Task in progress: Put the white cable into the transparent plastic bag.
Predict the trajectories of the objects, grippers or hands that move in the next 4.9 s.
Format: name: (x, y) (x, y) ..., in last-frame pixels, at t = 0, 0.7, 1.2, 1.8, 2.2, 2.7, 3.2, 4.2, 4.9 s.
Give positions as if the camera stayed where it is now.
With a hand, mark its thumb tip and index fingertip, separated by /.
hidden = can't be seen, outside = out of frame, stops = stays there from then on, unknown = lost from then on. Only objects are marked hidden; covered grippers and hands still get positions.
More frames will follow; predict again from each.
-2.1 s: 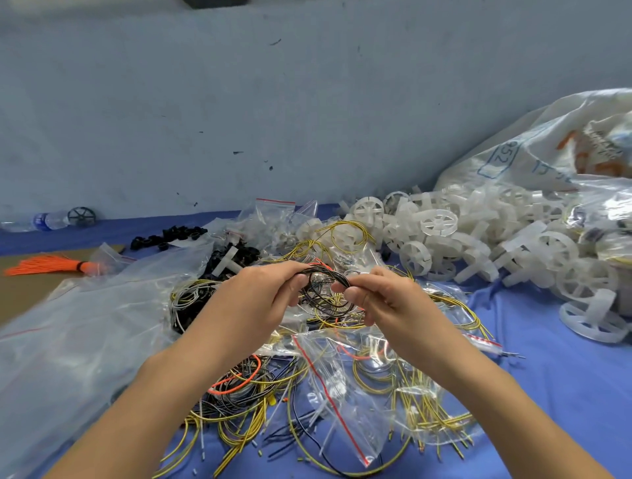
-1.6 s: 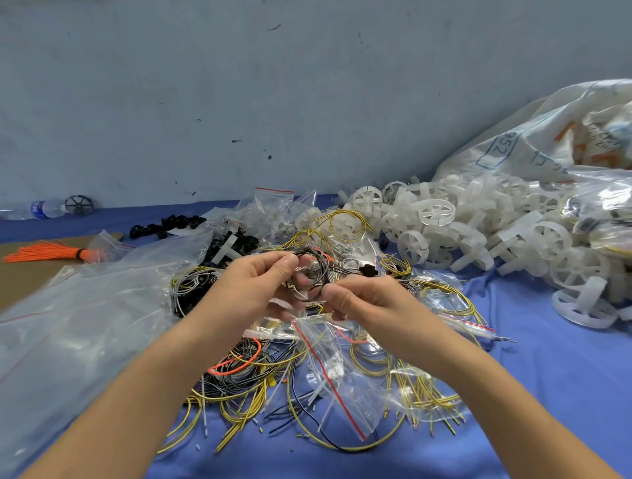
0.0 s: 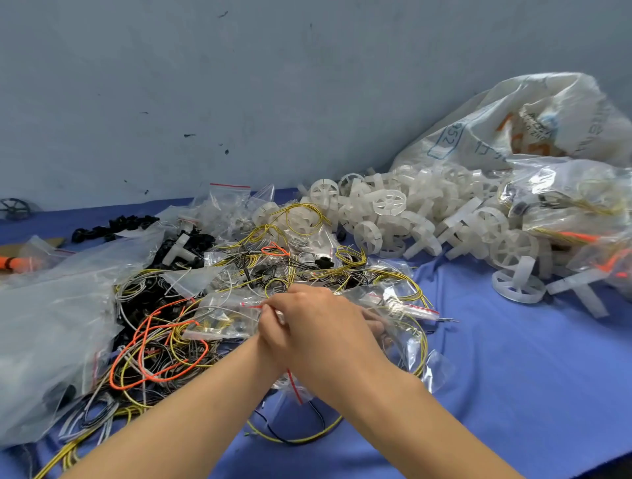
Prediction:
white coiled cable: (133, 294) hidden hidden (139, 283) (139, 284) (138, 283) (196, 240) (259, 257) (249, 282)
transparent zip bag with red seal: (375, 346) (353, 346) (330, 360) (343, 358) (337, 359) (342, 357) (314, 376) stops
right hand: (264, 304)/(265, 310) (253, 295)/(259, 303) (216, 328)/(243, 348) (214, 359)/(247, 378) (218, 352)/(252, 370) (230, 343)/(265, 361) (262, 267)/(261, 239) (268, 271)/(251, 278) (256, 288)/(237, 291)

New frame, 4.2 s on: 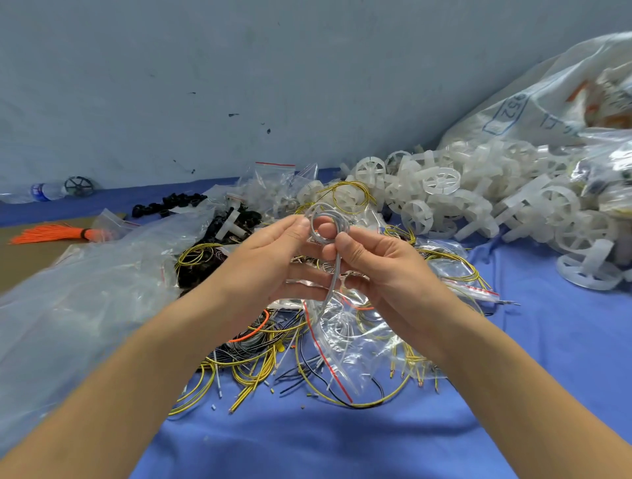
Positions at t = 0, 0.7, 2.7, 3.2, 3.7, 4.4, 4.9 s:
white coiled cable: (327, 227) (313, 253) hidden (454, 309) stops
transparent zip bag with red seal: (385, 346) (385, 346) (451, 321) (450, 320) (442, 324) (409, 327) (409, 327)
left hand: (313, 219)/(339, 230) (319, 287)/(329, 272) (356, 309)/(365, 312) unknown
right hand: (337, 241)/(322, 247) (323, 258)/(304, 260) (345, 286)/(322, 279) (332, 292)/(316, 280) (326, 291)/(312, 281) (300, 318)/(298, 316) (300, 319)/(309, 329)

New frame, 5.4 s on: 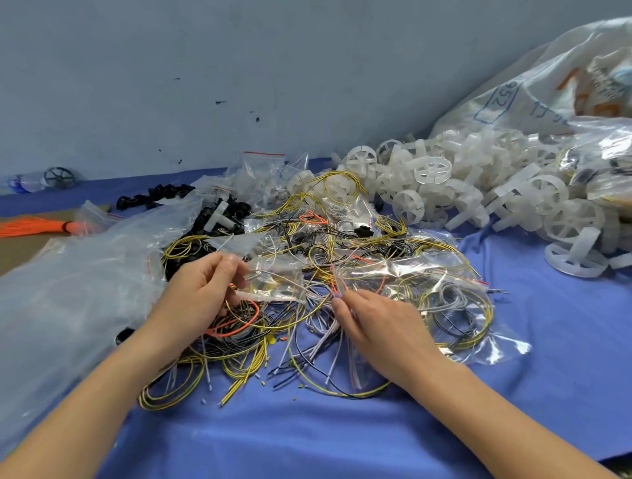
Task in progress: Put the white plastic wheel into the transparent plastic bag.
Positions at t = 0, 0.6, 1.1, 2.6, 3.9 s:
transparent zip bag with red seal: (420, 311) (424, 309) (470, 310) (452, 320) (458, 318)
black plastic cap: (362, 231) (362, 231) (368, 230) (357, 293) (378, 337)
left hand: (231, 256)/(249, 271) (232, 246)/(250, 259) (365, 218)/(371, 211) (362, 297)/(367, 286) (378, 335)/(383, 327)
right hand: (331, 304)/(342, 316) (333, 299)/(356, 322) (378, 281)/(401, 314) (367, 301)/(358, 290) (369, 296)/(367, 310)

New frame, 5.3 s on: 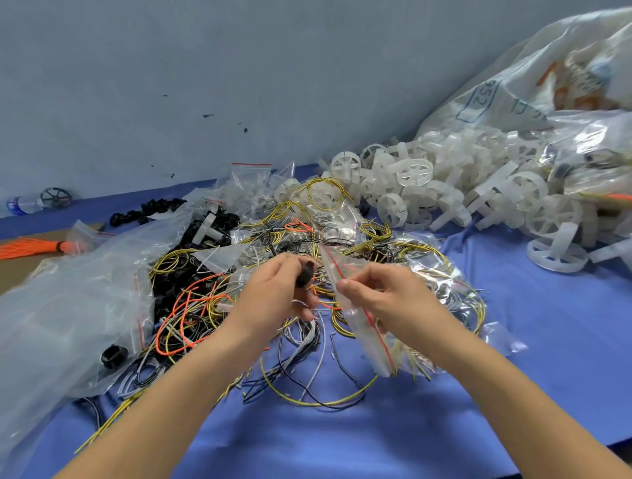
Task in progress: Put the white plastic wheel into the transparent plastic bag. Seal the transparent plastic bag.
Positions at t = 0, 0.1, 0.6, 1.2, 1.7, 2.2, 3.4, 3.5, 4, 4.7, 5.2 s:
transparent zip bag with red seal: (420, 306) (418, 305) (417, 305) (404, 307) (401, 314) (392, 320) (383, 342) (383, 342) (383, 342) (383, 342) (388, 339)
black plastic cap: (304, 275) (307, 294) hidden hidden hidden hidden (387, 345) stops
white plastic wheel: (392, 210) (392, 210) (392, 210) (392, 210) (392, 210) (392, 210) (404, 208) (404, 208) (385, 202) (306, 250) (228, 299)
left hand: (298, 265)/(317, 270) (303, 283)/(323, 289) (339, 281)/(341, 306) (313, 298)/(301, 304) (348, 299)/(344, 323) (376, 324)/(382, 330) (402, 209)/(400, 191) (412, 209)/(405, 195) (356, 216)/(375, 219) (300, 262)/(299, 250) (234, 297)/(228, 302)
right hand: (334, 282)/(347, 297) (332, 288)/(343, 301) (339, 291)/(331, 305) (349, 280)/(345, 298) (343, 272)/(342, 298) (337, 264)/(344, 291) (425, 230)/(415, 234) (431, 226)/(420, 229) (419, 207)/(414, 204) (305, 240)/(305, 241) (313, 308)/(282, 333)

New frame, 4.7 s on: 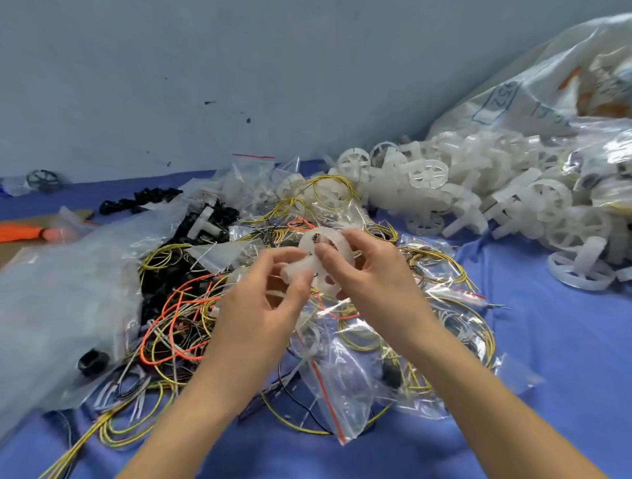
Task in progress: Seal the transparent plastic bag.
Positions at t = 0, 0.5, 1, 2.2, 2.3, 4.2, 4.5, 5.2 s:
transparent zip bag with red seal: (395, 365) (399, 357) (403, 351) (399, 332) (407, 332) (396, 320) (375, 311) (396, 307)
white plastic wheel: (321, 259) (228, 309) (265, 330) (403, 312) hidden hidden (454, 301) (454, 301)
white plastic wheel: (582, 268) (582, 268) (582, 268) (582, 268) (582, 268) (582, 268) (582, 268) (585, 254)
left hand: (310, 269)/(309, 256) (232, 304)/(225, 310) (255, 314)/(268, 324) (288, 344)/(318, 339) unknown
right hand: (316, 244)/(315, 244) (320, 320)/(285, 347) (338, 332)/(299, 350) (317, 327)/(297, 336) (319, 323)/(299, 330) (368, 249)/(340, 231) (470, 231)/(452, 219) (555, 252)/(552, 238)

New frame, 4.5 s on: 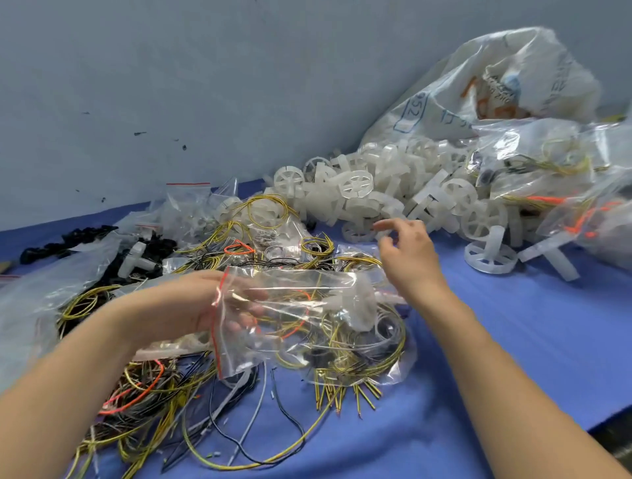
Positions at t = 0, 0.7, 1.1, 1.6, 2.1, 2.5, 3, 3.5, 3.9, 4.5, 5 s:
transparent zip bag with red seal: (306, 326) (316, 320) (299, 329) (299, 329) (312, 324) (309, 329) (320, 326) (316, 329) (321, 323) (306, 328) (306, 328)
white plastic wheel: (491, 254) (491, 242) (370, 209) (180, 234) (223, 280) (229, 293) (263, 295) (296, 298) (322, 299) stops
small clear bag of metal parts: (277, 243) (277, 243) (277, 243) (277, 243) (277, 243) (277, 243) (277, 243) (277, 243) (277, 243) (283, 246) (247, 232)
left hand: (237, 298)/(256, 297) (240, 226)/(258, 221) (272, 205)/(282, 205) (151, 243)/(169, 249) (212, 303)/(228, 290) (209, 315)/(234, 310) (245, 304)/(259, 300) (259, 305)/(268, 311) (196, 253)/(212, 247) (269, 228)/(258, 238) (211, 231)/(220, 234)
right hand: (387, 235)/(372, 226) (465, 244)/(464, 231) (376, 211)/(366, 219) (252, 220)/(243, 207) (256, 296)/(226, 272) (249, 291)/(244, 292) (231, 303)/(223, 302) (237, 297)/(221, 281) (243, 288)/(232, 281) (305, 219)/(293, 214) (296, 206)/(283, 191)

